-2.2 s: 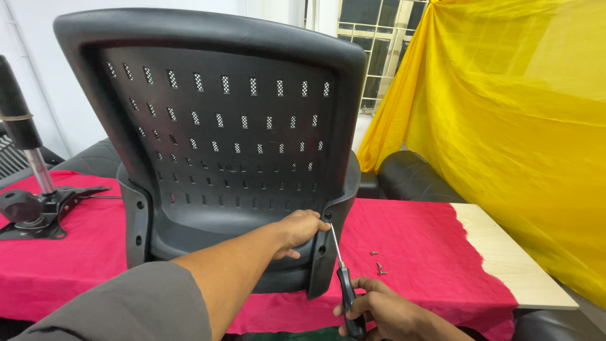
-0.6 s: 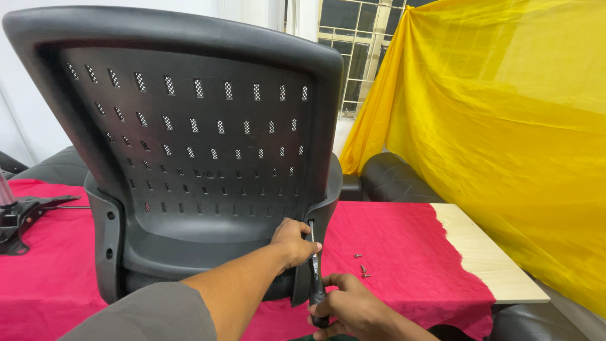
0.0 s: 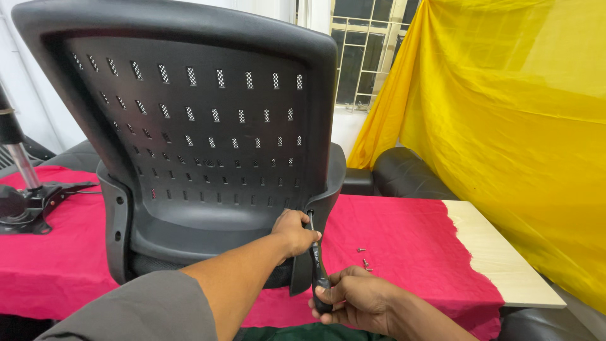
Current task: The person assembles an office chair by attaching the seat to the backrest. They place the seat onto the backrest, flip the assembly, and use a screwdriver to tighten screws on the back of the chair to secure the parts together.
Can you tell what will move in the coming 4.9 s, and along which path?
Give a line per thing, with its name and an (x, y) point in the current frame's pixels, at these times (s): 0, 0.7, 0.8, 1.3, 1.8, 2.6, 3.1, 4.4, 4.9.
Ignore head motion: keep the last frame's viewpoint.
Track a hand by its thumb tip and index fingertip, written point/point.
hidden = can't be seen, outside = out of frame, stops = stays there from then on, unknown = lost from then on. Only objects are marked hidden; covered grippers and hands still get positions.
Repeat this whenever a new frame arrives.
black-handled screwdriver: (318, 268) (321, 264) (320, 263) (319, 263) (319, 264) (326, 264) (324, 265) (334, 265) (328, 265)
left hand: (318, 236)/(307, 223) (320, 237)/(308, 223) (319, 235)/(308, 223) (318, 236)/(309, 226) (317, 237)/(315, 238) (317, 235)/(315, 230) (314, 239)/(318, 232) (327, 237)/(316, 224) (324, 234)/(317, 223)
right hand: (318, 289)/(316, 297) (319, 273)/(322, 294) (314, 274)/(323, 295) (323, 291)/(320, 296) (322, 288)/(322, 296) (324, 284)/(327, 294) (328, 286)/(329, 295) (330, 285)/(339, 294) (322, 289)/(326, 294)

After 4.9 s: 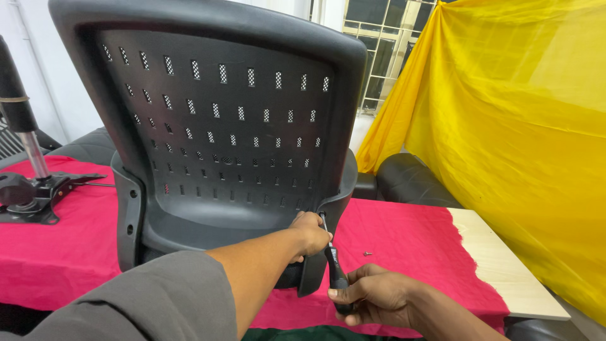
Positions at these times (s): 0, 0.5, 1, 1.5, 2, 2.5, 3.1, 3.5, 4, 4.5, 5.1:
black-handled screwdriver: (335, 267) (333, 267) (325, 266) (327, 261) (323, 264) (314, 264) (318, 261) (318, 263) (321, 266) (317, 264) (323, 264)
left hand: (332, 236)/(324, 225) (331, 237)/(326, 234) (323, 223)/(316, 200) (311, 240)/(317, 196) (310, 274)/(311, 212) (307, 275)/(314, 208) (304, 271)/(314, 205) stops
right hand: (329, 291)/(333, 296) (326, 291)/(331, 294) (327, 292)/(329, 292) (321, 286)/(327, 284) (308, 290)/(321, 291) (311, 286)/(321, 284) (307, 286)/(314, 289) (306, 288)/(312, 290) (320, 291)/(323, 286) (315, 293)/(310, 285) (320, 292)/(328, 280)

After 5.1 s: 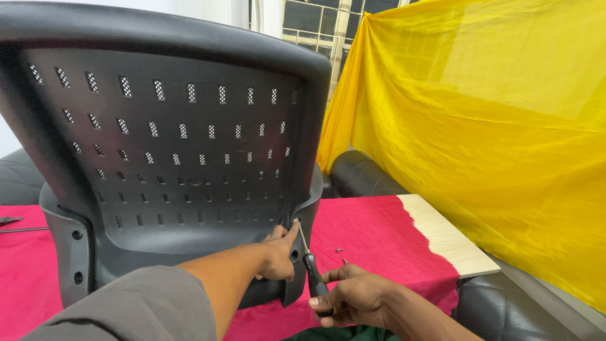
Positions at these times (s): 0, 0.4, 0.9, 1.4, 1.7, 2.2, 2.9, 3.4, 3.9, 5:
black-handled screwdriver: (312, 272) (313, 271) (309, 270) (311, 268) (307, 269) (308, 270) (312, 266) (313, 265) (313, 265) (313, 254)
left hand: (291, 281)/(294, 217) (292, 283)/(294, 217) (292, 283)/(296, 217) (291, 283)/(294, 215) (292, 284)/(294, 217) (292, 284)/(295, 216) (290, 283)/(292, 216) (290, 283)/(291, 216) (289, 281)/(291, 215) (261, 262)/(287, 213)
right hand: (316, 301)/(319, 287) (314, 299)/(314, 295) (314, 298)/(303, 295) (307, 288)/(305, 293) (303, 293)/(304, 294) (309, 291)/(310, 294) (320, 292)/(310, 285) (320, 289)/(311, 285) (326, 292)/(313, 287) (303, 271)/(311, 276)

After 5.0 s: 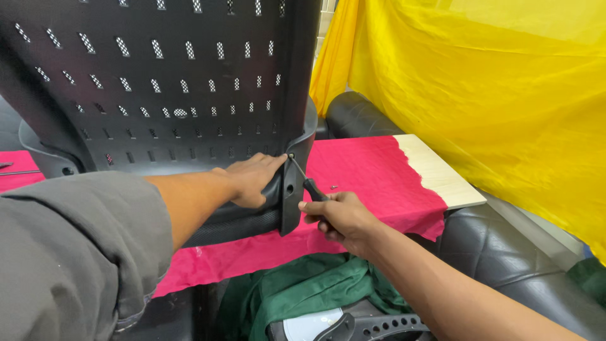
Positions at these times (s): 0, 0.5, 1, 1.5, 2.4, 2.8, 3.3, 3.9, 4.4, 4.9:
black-handled screwdriver: (312, 189) (311, 185) (315, 188) (311, 188) (307, 193) (304, 204) (297, 204) (291, 206) stops
left hand: (261, 200)/(284, 153) (249, 182)/(288, 152) (243, 203)/(274, 155) (242, 204)/(272, 154) (239, 203)/(270, 154) (240, 203)/(271, 154) (237, 205)/(278, 156) (235, 205)/(287, 158) stops
right hand: (303, 205)/(311, 209) (310, 200)/(322, 184) (317, 207)/(325, 193) (309, 206)/(317, 200) (305, 210)/(317, 203) (293, 221)/(299, 227) (285, 228)/(292, 227) (295, 226)/(291, 230) (290, 231)/(289, 232) (285, 230)/(288, 232)

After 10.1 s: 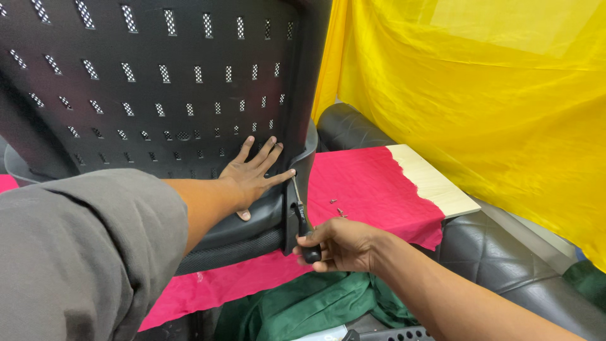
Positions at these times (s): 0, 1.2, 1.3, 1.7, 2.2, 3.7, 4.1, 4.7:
black-handled screwdriver: (303, 221) (304, 220) (302, 220) (306, 219) (306, 218) (309, 224) (311, 224) (313, 206)
left hand: (243, 221)/(296, 172) (244, 223)/(296, 172) (243, 223)/(295, 172) (242, 222)/(294, 172) (242, 221)/(289, 160) stops
right hand: (299, 241)/(300, 244) (295, 240)/(298, 240) (302, 239)/(300, 241) (301, 237)/(307, 243) (304, 236)/(307, 242) (307, 247)/(304, 239) (308, 247)/(308, 243) (305, 203)/(308, 221)

